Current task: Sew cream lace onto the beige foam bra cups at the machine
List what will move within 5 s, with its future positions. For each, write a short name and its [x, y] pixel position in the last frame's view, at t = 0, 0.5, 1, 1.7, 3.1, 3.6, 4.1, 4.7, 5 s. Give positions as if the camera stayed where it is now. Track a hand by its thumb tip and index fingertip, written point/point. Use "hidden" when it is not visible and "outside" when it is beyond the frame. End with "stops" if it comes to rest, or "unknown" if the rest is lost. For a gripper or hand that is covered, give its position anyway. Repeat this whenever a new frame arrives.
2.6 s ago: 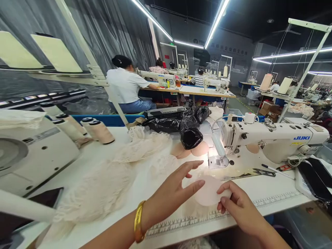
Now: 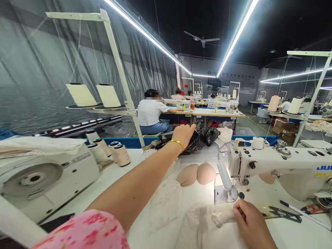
beige foam bra cup: [188, 175] [188, 175] [188, 175] [190, 177] outside [208, 194] [223, 205] [228, 209] [228, 210]
black plastic bag: [197, 140] [199, 125] [213, 130] [207, 131] stops
cream lace piece: [196, 225] [196, 225] [196, 225] [196, 225] outside [211, 193] [224, 211] [229, 215] [229, 215]
left hand: [197, 135]/[196, 131] [196, 104]/[196, 103] [221, 129]/[217, 121] [191, 167]/[191, 163] outside/[234, 239] [196, 199]/[192, 208] [213, 212]/[214, 220] [220, 212]/[220, 220] [222, 212]/[222, 219]
right hand: [235, 208]/[236, 218] [233, 213]/[235, 221] [234, 213]/[235, 221] [236, 209]/[237, 218] [236, 246]/[230, 232] [231, 208]/[219, 208] [232, 209]/[230, 218] [240, 213]/[229, 219] [240, 214]/[229, 220]

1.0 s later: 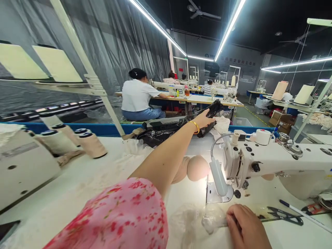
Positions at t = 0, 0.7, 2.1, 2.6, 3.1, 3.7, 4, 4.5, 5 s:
beige foam bra cup: [181, 169] [178, 174] outside [198, 201] [216, 205] [222, 209] [221, 210] [217, 195] [216, 183]
black plastic bag: [207, 119] [200, 120] stops
cream lace piece: [186, 225] [186, 225] outside [203, 194] [217, 207] [222, 211] [222, 212] [218, 195] [216, 182]
left hand: [217, 118]/[213, 108] [179, 162]/[180, 156] outside [181, 208]/[174, 220] [204, 213]/[205, 223] [213, 214]/[212, 222] [214, 213]/[215, 221] [218, 210]/[219, 214] [221, 197]/[220, 201]
right hand: [228, 214]/[229, 222] [231, 210]/[231, 218] outside [227, 222]/[211, 223] [226, 209]/[224, 219] [235, 214]/[223, 221] [235, 215]/[222, 222] [233, 208]/[224, 210] [235, 203]/[226, 203]

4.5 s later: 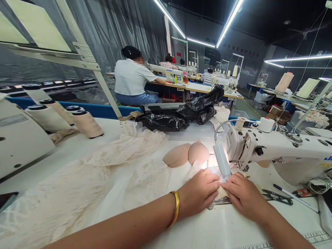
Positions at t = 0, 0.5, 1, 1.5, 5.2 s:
beige foam bra cup: [215, 178] [214, 168] [214, 166] [216, 180] hidden
cream lace piece: [215, 180] [214, 168] [214, 166] [216, 178] hidden
left hand: [216, 191]/[217, 195] [220, 180]/[218, 184] [219, 178]/[218, 180] [208, 207]/[223, 202] unknown
right hand: [230, 190]/[222, 191] [232, 186]/[224, 186] [233, 185]/[224, 184] [219, 188]/[218, 175] [269, 186]/[264, 178]

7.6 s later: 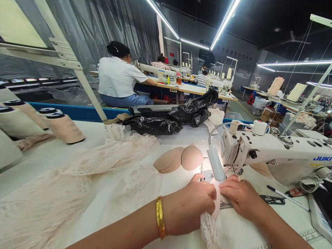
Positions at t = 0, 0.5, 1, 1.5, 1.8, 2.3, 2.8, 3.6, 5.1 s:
beige foam bra cup: [216, 198] [216, 195] [216, 192] [213, 186] [213, 184] [213, 180] [215, 178] [211, 183] [215, 179]
cream lace piece: [211, 221] [212, 220] [214, 219] [216, 209] [219, 208] [219, 200] [222, 191] [212, 194] [218, 187]
left hand: [200, 217]/[205, 225] [201, 216]/[204, 223] [203, 211]/[205, 218] [204, 197]/[203, 204] [199, 196]/[199, 204] [196, 193]/[200, 200] [210, 186]/[210, 197] [212, 212]/[213, 201] [207, 190]/[206, 197]
right hand: [228, 192]/[219, 197] [229, 191]/[219, 193] [232, 190]/[220, 193] [231, 192]/[220, 195] [228, 202]/[226, 215] [232, 194]/[225, 201] [235, 186]/[226, 183] [228, 200]/[213, 190] [232, 188]/[219, 177]

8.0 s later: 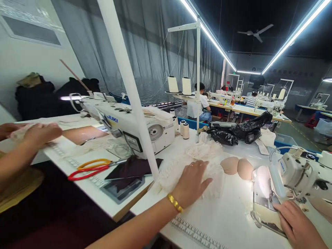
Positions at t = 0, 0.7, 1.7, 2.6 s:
cream lace piece: [212, 181] [230, 217] [234, 227] [234, 227]
beige foam bra cup: [246, 169] [246, 169] [246, 167] [244, 205]
left hand: [210, 181]/[212, 171] [230, 199]/[225, 203] [250, 172]/[246, 168] [249, 200]/[244, 195]
right hand: [279, 217]/[273, 209] [236, 232]/[241, 197] [259, 208]/[259, 223] [265, 211]/[259, 218]

